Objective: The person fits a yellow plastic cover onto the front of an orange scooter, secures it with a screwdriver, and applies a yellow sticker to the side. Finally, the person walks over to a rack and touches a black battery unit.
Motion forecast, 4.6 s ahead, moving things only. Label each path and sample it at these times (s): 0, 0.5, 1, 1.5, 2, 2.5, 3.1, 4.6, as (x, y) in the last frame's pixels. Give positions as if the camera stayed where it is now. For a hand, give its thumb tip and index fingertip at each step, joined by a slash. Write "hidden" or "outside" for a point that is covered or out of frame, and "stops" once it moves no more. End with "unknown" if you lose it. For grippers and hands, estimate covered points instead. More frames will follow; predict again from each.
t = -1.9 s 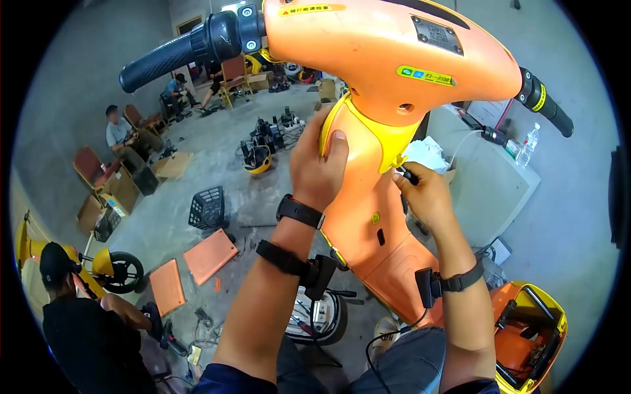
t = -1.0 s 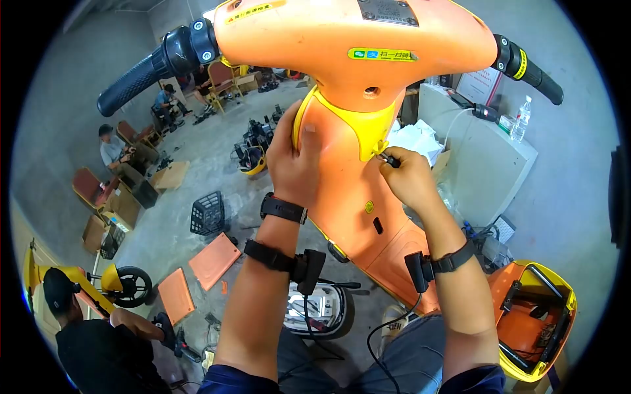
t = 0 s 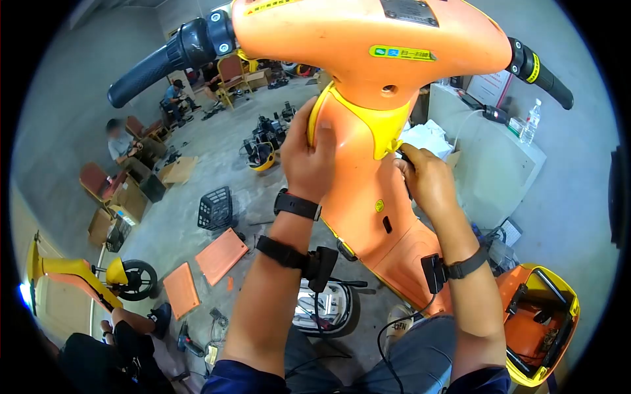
small black screwdriver: (406, 159) (407, 157) (404, 158) (409, 159) (406, 160) (423, 180) (404, 222) (427, 184)
left hand: (327, 116)/(319, 99) (326, 117)/(319, 99) (326, 120)/(321, 97) (329, 121)/(319, 99) (329, 122)/(316, 99) (326, 123)/(315, 103) (387, 182)/(408, 154) (361, 110)/(338, 72)
right hand: (398, 159)/(403, 149) (402, 153)/(409, 152) (412, 158)/(415, 159) (411, 160)/(413, 161) (407, 170)/(403, 172) (409, 187)/(406, 185) (397, 224)/(393, 224) (420, 175)/(418, 157)

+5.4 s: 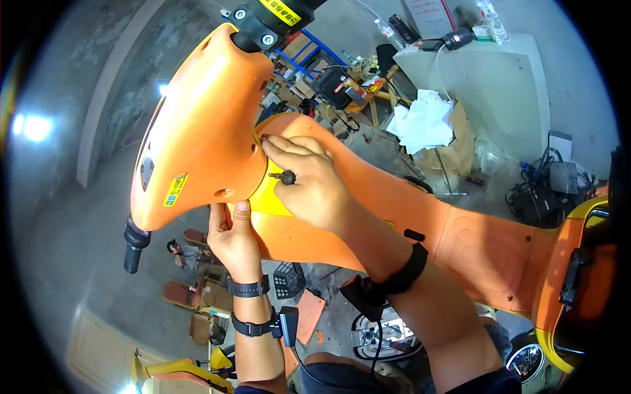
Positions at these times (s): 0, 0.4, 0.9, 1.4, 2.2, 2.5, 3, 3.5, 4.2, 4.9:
small black screwdriver: (286, 177) (296, 167) (264, 145) (263, 159) (350, 215) (392, 254) (396, 254) (385, 256) (388, 261) (391, 266)
yellow sticker with green and blue icons: (175, 189) (175, 189) (175, 189) (175, 189) (175, 189) (175, 189) (175, 189) (175, 189) (176, 198) (182, 208)
left hand: (239, 196)/(221, 183) (242, 198)/(224, 181) (245, 187)/(222, 174) (248, 179)/(227, 169) (259, 185)/(222, 176) (252, 201)/(223, 185) (198, 210)/(203, 216) (200, 170)/(235, 187) (201, 170)/(230, 187) (206, 214)/(211, 229)
right hand: (284, 177)/(268, 138) (287, 167)/(277, 132) (268, 145)/(242, 114) (255, 161)/(246, 135) (329, 218)/(315, 187) (380, 261)/(378, 258) (384, 257)/(388, 258) (374, 260)/(376, 257) (390, 261)/(393, 253) (388, 271)/(391, 265)

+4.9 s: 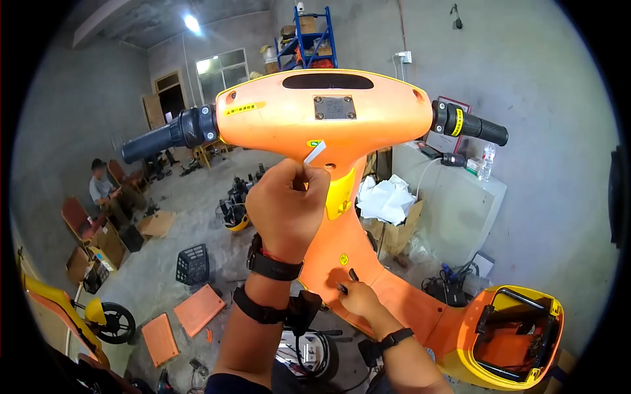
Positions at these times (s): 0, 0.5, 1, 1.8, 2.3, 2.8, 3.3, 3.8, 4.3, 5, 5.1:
small black screwdriver: (343, 289) (339, 290) (340, 292) (347, 285) (352, 280) (333, 297) (308, 301) (310, 302) (322, 304) (329, 299) (331, 297)
yellow sticker with green and blue icons: (315, 151) hidden hidden hidden (317, 293) (302, 307) (287, 304) (290, 312) (306, 310) (310, 305) (310, 303)
left hand: (313, 169)/(303, 182) (266, 221)/(264, 223) (290, 218)/(286, 190) (374, 225)/(391, 204) (318, 299)/(326, 284) (304, 308)/(308, 300) (296, 308)/(291, 301) (307, 314)/(294, 310) (305, 311)/(304, 304) (303, 306)/(304, 297) (302, 305)/(303, 296)
right hand: (341, 291)/(341, 288) (338, 292)/(338, 290) (340, 294)/(341, 293) (337, 300)/(337, 295) (348, 280)/(346, 283) (322, 290)/(324, 293) (295, 299)/(300, 304) (294, 306)/(303, 308) (312, 310)/(316, 306) (321, 304)/(322, 300) (323, 303)/(322, 300)

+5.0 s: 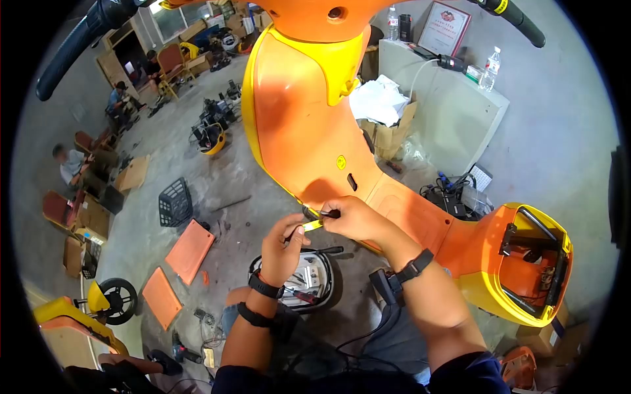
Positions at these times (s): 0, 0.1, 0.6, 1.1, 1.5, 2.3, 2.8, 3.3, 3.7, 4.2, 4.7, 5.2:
small black screwdriver: (332, 214) (334, 211) (335, 212) (333, 202) (350, 130) (343, 107) (337, 110) (342, 108) (331, 116) (320, 102) (336, 106) (345, 113)
yellow sticker with green and blue icons: (312, 226) (311, 223) (310, 223) (309, 214) (308, 138) (308, 103) (305, 102) (302, 102) (308, 98) (309, 97) (301, 102) (300, 103)
left hand: (302, 227)/(301, 215) (300, 227)/(300, 214) (299, 227)/(296, 215) (301, 218)/(298, 214) (292, 156)/(282, 148) (295, 118)/(268, 121) (289, 114)/(263, 117) (306, 101)/(259, 67) (297, 101)/(244, 57) (301, 98)/(243, 56) (305, 91)/(255, 48) (310, 83)/(248, 54)
right hand: (324, 222)/(323, 216) (326, 220)/(323, 216) (325, 221)/(322, 215) (322, 207)/(321, 205) (323, 129)/(324, 128) (321, 93)/(324, 95) (315, 94)/(318, 96) (320, 94)/(326, 101) (318, 101)/(325, 100) (318, 101)/(331, 92) (320, 91)/(333, 92) (334, 97)/(341, 93)

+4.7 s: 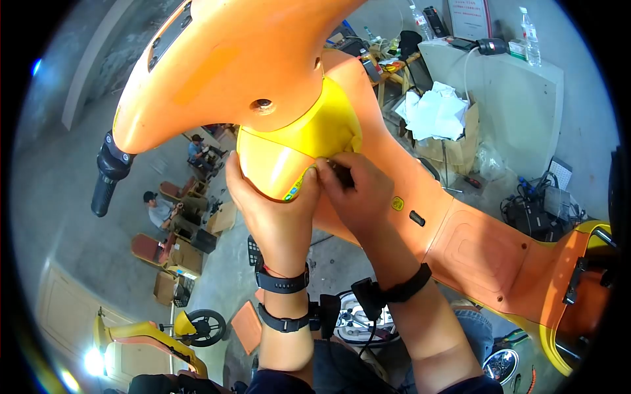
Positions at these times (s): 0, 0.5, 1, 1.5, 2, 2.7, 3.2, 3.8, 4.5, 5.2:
small black screwdriver: (340, 173) (348, 181) (325, 209) (328, 208) hidden hidden hidden (347, 209) (354, 196) (346, 203)
left hand: (303, 169)/(238, 148) (305, 160)/(238, 152) (303, 176)/(235, 156) (297, 177)/(235, 158) (283, 193)/(236, 160) (297, 189)/(243, 160) (303, 185)/(244, 159) (311, 182)/(246, 161) (309, 184)/(246, 162) (311, 175)/(244, 163)
right hand: (320, 162)/(333, 159) (332, 168)/(338, 160) (319, 198)/(313, 164) (320, 194)/(314, 156) (302, 207)/(318, 161) (335, 210)/(309, 174) (351, 187)/(322, 156) (343, 201)/(314, 159) (347, 185)/(322, 151) (342, 191)/(319, 156)

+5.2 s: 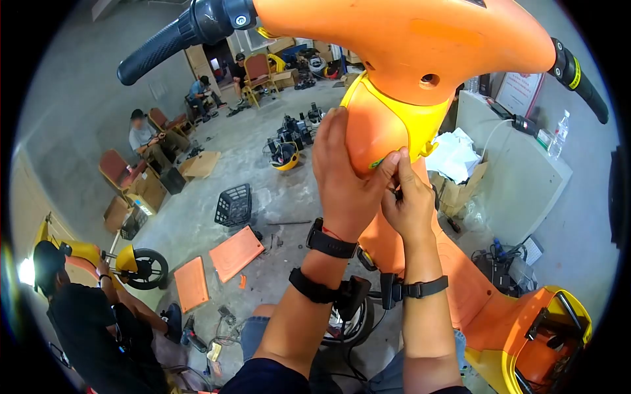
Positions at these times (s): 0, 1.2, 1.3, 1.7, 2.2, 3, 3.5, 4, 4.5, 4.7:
small black screwdriver: (397, 192) (401, 187) (401, 188) (400, 198) (392, 190) (407, 193) (396, 191) (419, 192) hidden hidden
left hand: (391, 154)/(339, 110) (381, 159)/(338, 110) (377, 161)/(338, 111) (360, 165)/(335, 111) (391, 157)/(337, 115) (375, 167)/(330, 115) (391, 160)/(332, 119) (387, 169)/(332, 118) (386, 161)/(332, 120) (371, 168)/(330, 120)
right hand: (390, 181)/(401, 141) (394, 181)/(400, 139) (396, 181)/(400, 139) (395, 185)/(408, 144) (387, 180)/(383, 144) (397, 182)/(403, 141) (393, 179)/(387, 145) (408, 179)/(414, 140) (400, 174)/(391, 142) (405, 173)/(398, 140)

